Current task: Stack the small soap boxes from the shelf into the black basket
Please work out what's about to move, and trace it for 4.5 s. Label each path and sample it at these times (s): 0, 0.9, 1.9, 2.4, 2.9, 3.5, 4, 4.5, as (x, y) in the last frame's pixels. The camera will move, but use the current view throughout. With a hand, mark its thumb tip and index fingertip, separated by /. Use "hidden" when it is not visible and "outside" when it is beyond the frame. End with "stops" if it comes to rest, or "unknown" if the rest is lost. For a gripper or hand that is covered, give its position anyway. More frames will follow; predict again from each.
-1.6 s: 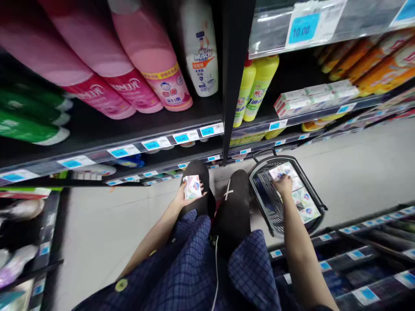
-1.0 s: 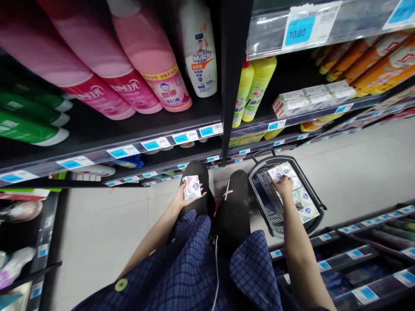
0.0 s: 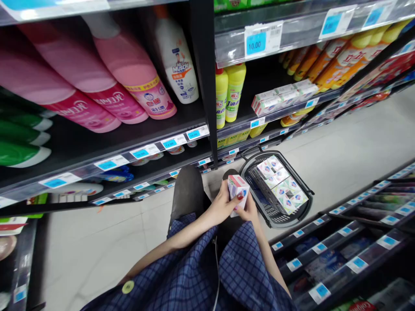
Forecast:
small white and pink soap box: (238, 190) (248, 199) (220, 198) (227, 193) (249, 191) (276, 189) (313, 191) (285, 181)
left hand: (243, 195)/(237, 183) (248, 220)/(244, 186) (221, 207)/(218, 189) (231, 205)/(223, 182) (229, 198)/(230, 182) (197, 194)/(185, 182) stops
right hand: (233, 206)/(234, 185) (248, 208)/(242, 189) (264, 178)/(270, 171) (259, 180)/(256, 175) unknown

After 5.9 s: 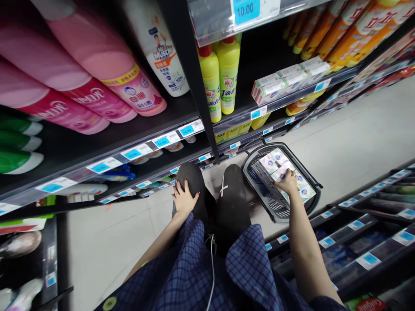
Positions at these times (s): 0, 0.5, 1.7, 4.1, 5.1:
small white and pink soap box: (270, 92) (270, 92) (270, 92) (280, 195) (261, 195)
small white and green soap box: (266, 83) (266, 83) (266, 83) (196, 192) (196, 191)
left hand: (197, 192)/(184, 180) (197, 192)/(184, 180) (196, 191)/(186, 180) (187, 183)/(201, 184) (188, 185)/(200, 184)
right hand: (274, 182)/(286, 170) (273, 182)/(286, 170) (280, 138)/(289, 125) (285, 193)/(278, 184) (256, 206)/(267, 188)

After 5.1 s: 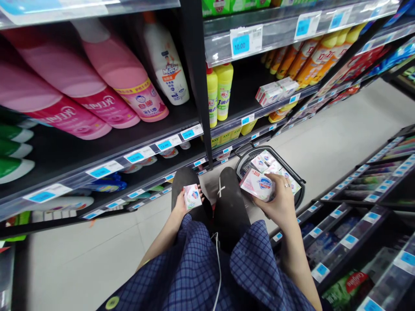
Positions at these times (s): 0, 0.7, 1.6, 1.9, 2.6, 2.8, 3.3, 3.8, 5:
small white and pink soap box: (257, 185) (323, 177) (271, 152) (269, 154) stops
small white and green soap box: (192, 196) (192, 198) (191, 199) (192, 199) (192, 200) (192, 200) (192, 199) (192, 199) (244, 190)
left hand: (186, 188)/(198, 186) (187, 188)/(198, 187) (187, 189)/(197, 188) (187, 189)/(197, 188) (187, 189)/(197, 188) (187, 189)/(197, 188) (187, 189)/(197, 188) (186, 188)/(197, 188) (260, 209)/(245, 175)
right hand: (255, 193)/(263, 176) (323, 183)/(311, 170) (265, 150)/(276, 149) (264, 151)/(276, 152) (261, 151)/(273, 152) (260, 151)/(273, 152) (260, 151)/(273, 152) (261, 150)/(273, 152) (247, 211)/(237, 180)

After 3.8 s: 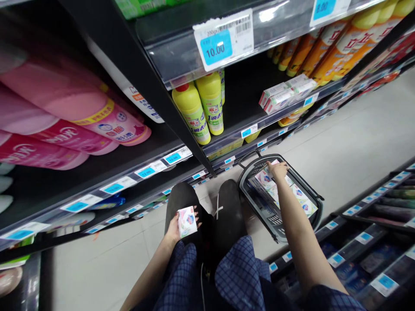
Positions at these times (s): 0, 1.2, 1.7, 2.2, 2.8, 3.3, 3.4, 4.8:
small white and green soap box: (187, 221) (226, 270) (197, 262) (200, 246) (298, 199) (291, 178) (290, 179) (287, 179)
left hand: (180, 210)/(193, 209) outside/(231, 241) unknown
right hand: (267, 162)/(283, 164) (230, 303)/(224, 232) (203, 280)/(224, 262) (206, 272)/(218, 245) (292, 209)/(302, 200) (291, 186)/(300, 178) (292, 184)/(297, 178) (290, 182)/(293, 180)

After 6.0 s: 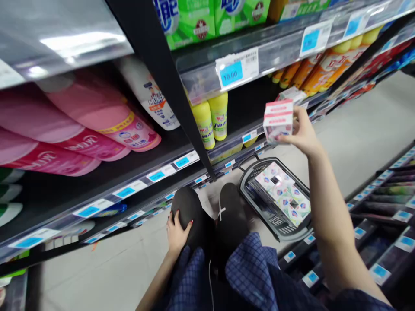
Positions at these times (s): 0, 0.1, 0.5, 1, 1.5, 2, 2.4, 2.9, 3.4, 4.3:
small white and green soap box: (278, 126) (285, 174) (269, 215) (246, 271) (293, 294) (276, 269) (299, 220) (290, 203) stops
small white and green soap box: (279, 109) (279, 154) (251, 193) (223, 232) (202, 207) (205, 209) stops
left hand: (191, 220)/(179, 212) (197, 220)/(189, 206) unknown
right hand: (273, 136)/(281, 110) (279, 179)/(279, 158) unknown

